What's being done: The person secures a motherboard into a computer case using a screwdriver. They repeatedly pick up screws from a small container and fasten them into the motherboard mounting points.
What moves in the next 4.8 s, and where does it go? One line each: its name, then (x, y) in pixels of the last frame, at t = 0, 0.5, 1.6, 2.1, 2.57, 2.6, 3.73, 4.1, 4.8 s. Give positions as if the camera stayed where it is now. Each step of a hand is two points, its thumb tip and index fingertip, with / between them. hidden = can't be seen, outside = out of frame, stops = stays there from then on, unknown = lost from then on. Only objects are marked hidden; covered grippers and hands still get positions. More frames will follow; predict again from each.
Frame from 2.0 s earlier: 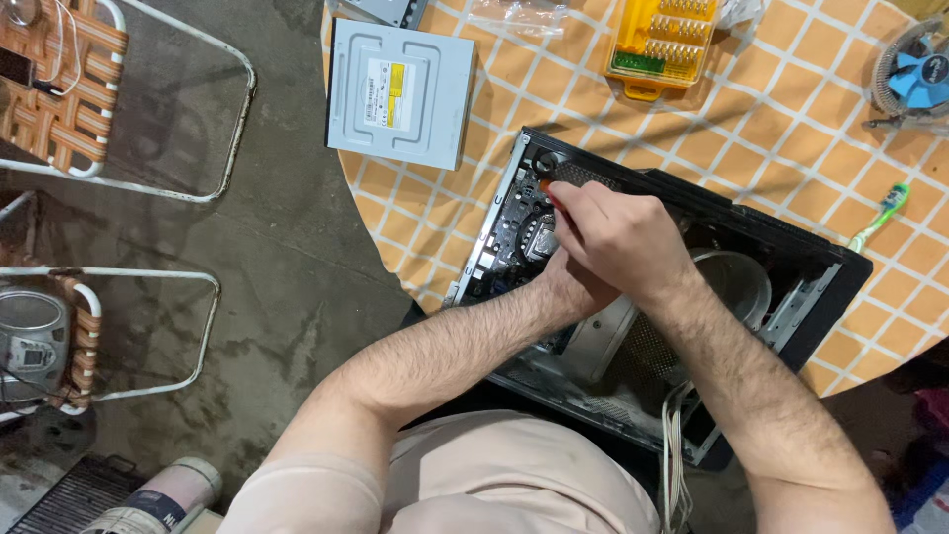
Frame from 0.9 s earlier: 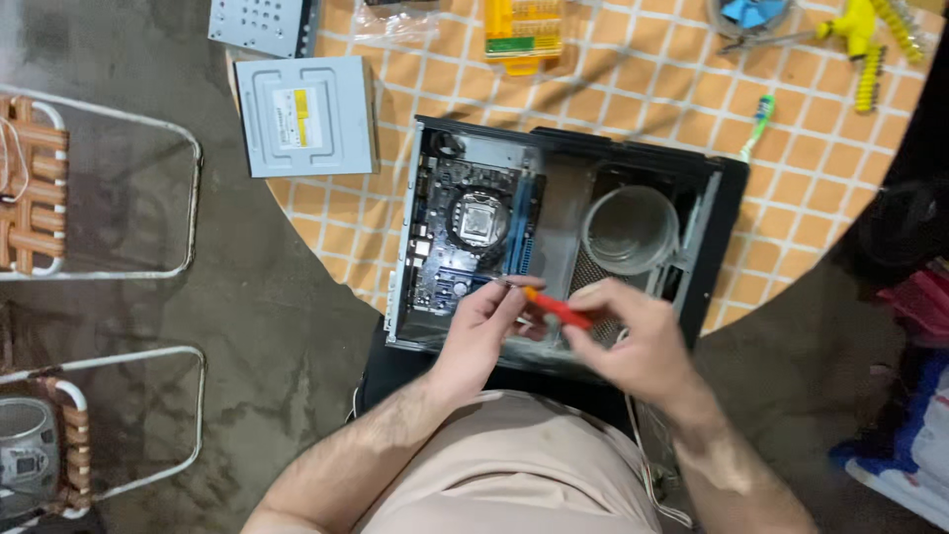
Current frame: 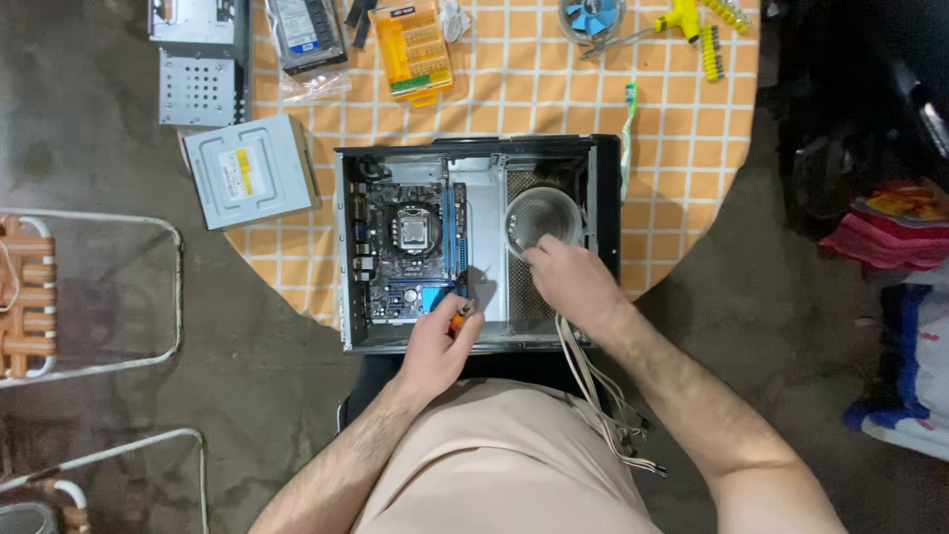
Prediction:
red and orange screwdriver: (460, 317) (457, 315) (442, 307) (439, 317) (449, 323) (447, 324) (496, 320) (480, 314) (485, 314)
left hand: (478, 318)/(472, 327) (475, 314)/(470, 323) (469, 300)/(471, 304) (468, 313)/(470, 309) (472, 312)/(479, 310) (470, 313)/(477, 311) (447, 315)/(450, 314) (452, 313)/(453, 310) (450, 310)/(457, 305)
right hand: (533, 263)/(532, 260) (528, 222)/(523, 226) (507, 247)/(511, 252) (467, 311)/(465, 314) (453, 312)/(452, 304) (452, 313)/(452, 305) (462, 313)/(458, 316) (469, 306)/(473, 312) (470, 308)/(472, 311)

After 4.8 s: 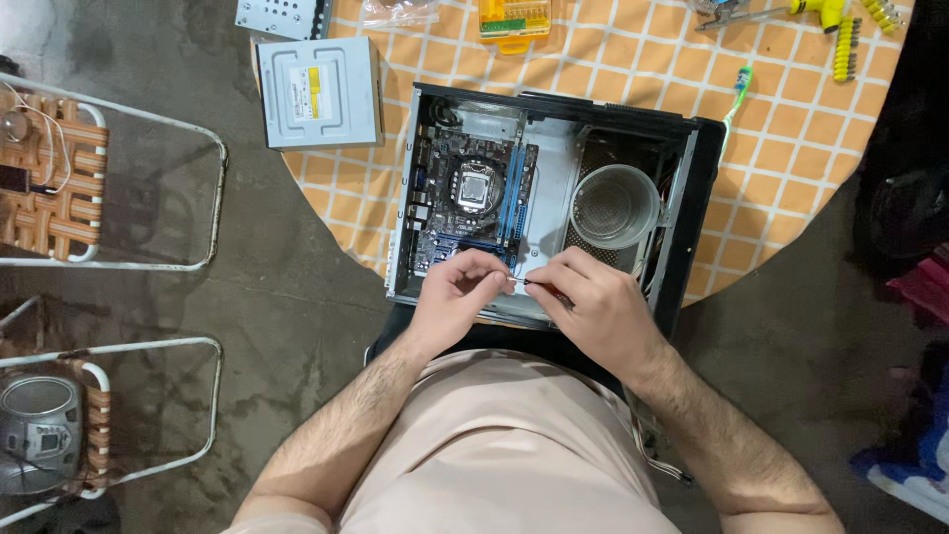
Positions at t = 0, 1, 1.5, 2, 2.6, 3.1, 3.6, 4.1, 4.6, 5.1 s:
red and orange screwdriver: (546, 288) (588, 144) (573, 129) (558, 137) (554, 138) (552, 141) (547, 141) (544, 138) (541, 137) hidden
small silver screw: (513, 279) (548, 147) (541, 135) hidden hidden hidden hidden hidden hidden hidden
left hand: (504, 277)/(512, 273) (539, 249)/(536, 232) (535, 213)/(539, 192) (532, 222)/(533, 197) stops
right hand: (531, 279)/(533, 283) (582, 153)/(584, 140) (569, 136)/(574, 113) (556, 140)/(557, 126) (550, 141)/(553, 130) (544, 141)/(545, 132) (545, 143)/(536, 123) (543, 140)/(544, 122) (538, 138)/(545, 128) (540, 132)/(538, 120)

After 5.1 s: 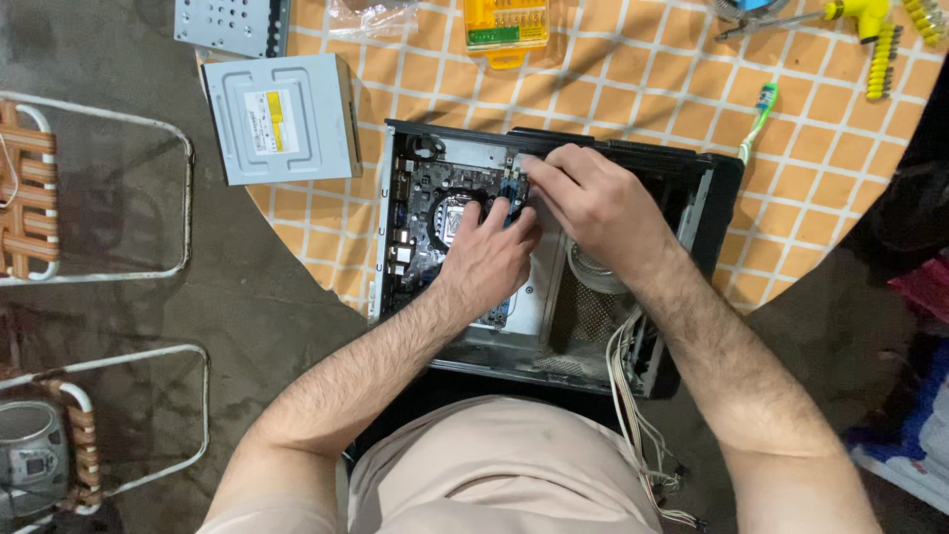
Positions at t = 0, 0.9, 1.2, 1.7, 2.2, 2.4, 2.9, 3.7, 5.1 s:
red and orange screwdriver: hidden hidden hidden hidden hidden hidden hidden (532, 165) (541, 300)
left hand: (525, 255)/(526, 236) (525, 260)/(529, 232) (524, 261)/(529, 230) (530, 205)/(520, 182) (525, 192)/(518, 179) (527, 177)/(520, 160) (531, 179)/(530, 155) (535, 187)/(537, 158) (522, 302)/(523, 299)
right hand: (535, 181)/(532, 166) (525, 180)/(538, 180) (523, 173)/(539, 170) (507, 172)/(535, 165) (516, 169)/(544, 177) (515, 161)/(542, 167) (517, 170)/(541, 170) (522, 167)/(553, 168) (584, 324)/(588, 317)

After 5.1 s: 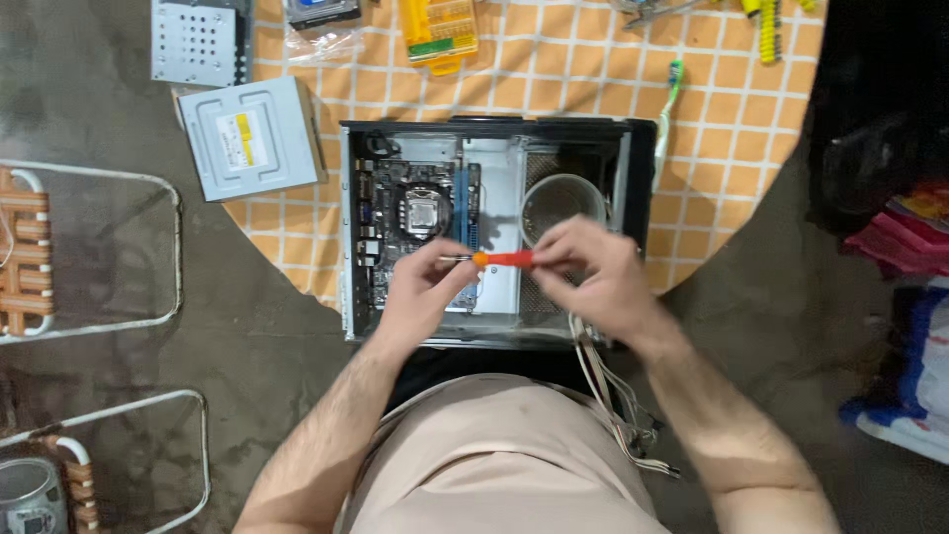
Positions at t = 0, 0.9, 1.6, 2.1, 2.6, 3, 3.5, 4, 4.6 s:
red and orange screwdriver: (492, 258) (455, 288) (456, 285) (452, 288) (460, 334) (473, 361) (520, 360) (497, 376) (507, 379)
small silver screw: hidden hidden hidden hidden hidden hidden (472, 354) (471, 364) (486, 372)
left hand: (477, 265)/(479, 263) (451, 288)/(464, 289) (455, 286)/(467, 285) (464, 291)/(468, 291) (491, 339)/(492, 332) (504, 372)/(501, 361) (478, 359)/(477, 352) (473, 371)/(473, 360) (485, 378)/(483, 364)
right hand: (531, 272)/(532, 264) (536, 221)/(529, 217) (534, 221)/(536, 221) (521, 228)/(533, 231) (489, 343)/(489, 343) (482, 366)/(482, 346) (512, 357)/(501, 345) (497, 376)/(483, 380) (513, 380)/(506, 384)

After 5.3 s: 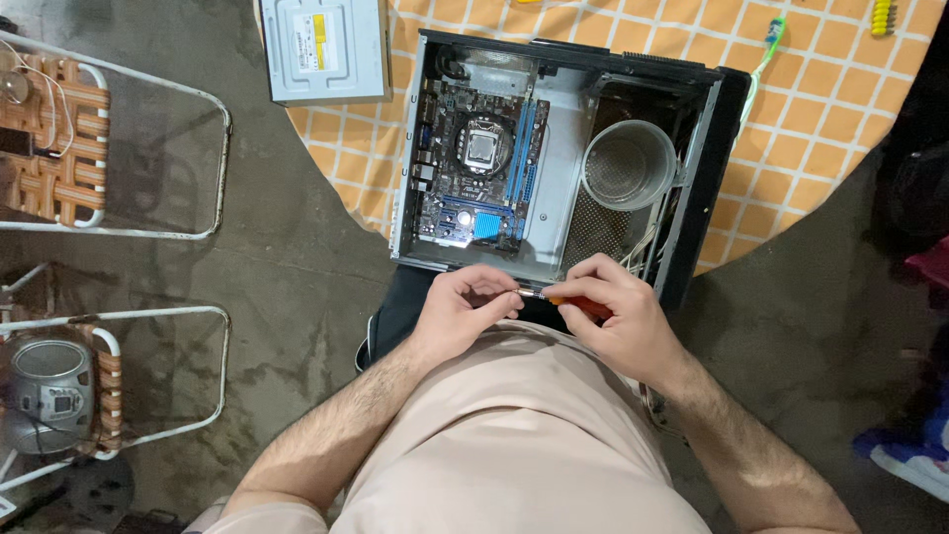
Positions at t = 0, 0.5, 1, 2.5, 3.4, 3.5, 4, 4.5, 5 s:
red and orange screwdriver: (569, 301) (570, 296) (574, 201) (541, 209) (521, 207) (523, 207) (529, 210) (528, 206) (526, 201)
small silver screw: (519, 291) (518, 285) (521, 207) hidden hidden hidden hidden hidden hidden
left hand: (518, 301)/(519, 289) (520, 297)/(520, 281) (545, 303)/(533, 262) (526, 294)/(517, 264) (525, 292)/(518, 263) (524, 291)/(517, 262) (524, 291)/(515, 264) (523, 292)/(517, 264) (536, 297)/(521, 262)
right hand: (562, 303)/(548, 296) (565, 297)/(550, 286) (565, 210)/(580, 186) (542, 216)/(534, 199) (522, 208)/(516, 203) (523, 208)/(520, 202) (530, 211)/(547, 205) (522, 206)/(533, 195) (520, 208)/(528, 197)

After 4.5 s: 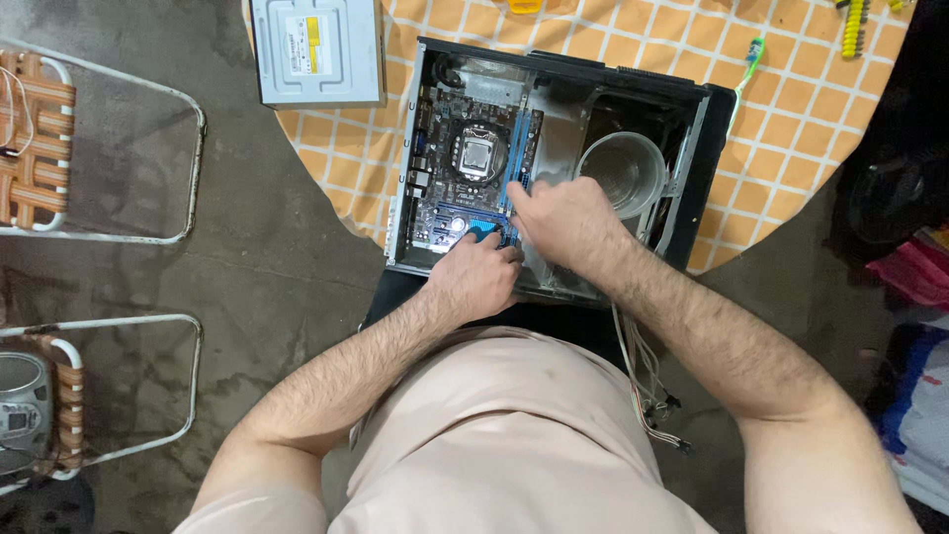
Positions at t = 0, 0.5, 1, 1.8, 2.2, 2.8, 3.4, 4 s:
red and orange screwdriver: (523, 213) (522, 209) (521, 204) hidden hidden (525, 213) (534, 242) (545, 273)
left hand: (516, 298)/(510, 270) (531, 304)/(514, 269) (526, 217)/(523, 208) (532, 226)/(534, 213) (528, 229)/(538, 214) (528, 225)/(532, 208) (519, 237)/(530, 210) (503, 276)/(515, 267)
right hand: (518, 214)/(529, 203) (516, 216)/(523, 205) (532, 208)/(530, 191) (517, 214)/(533, 212) (517, 219)/(534, 215) (511, 215)/(528, 209) (514, 224)/(523, 217) (561, 286)/(566, 277)

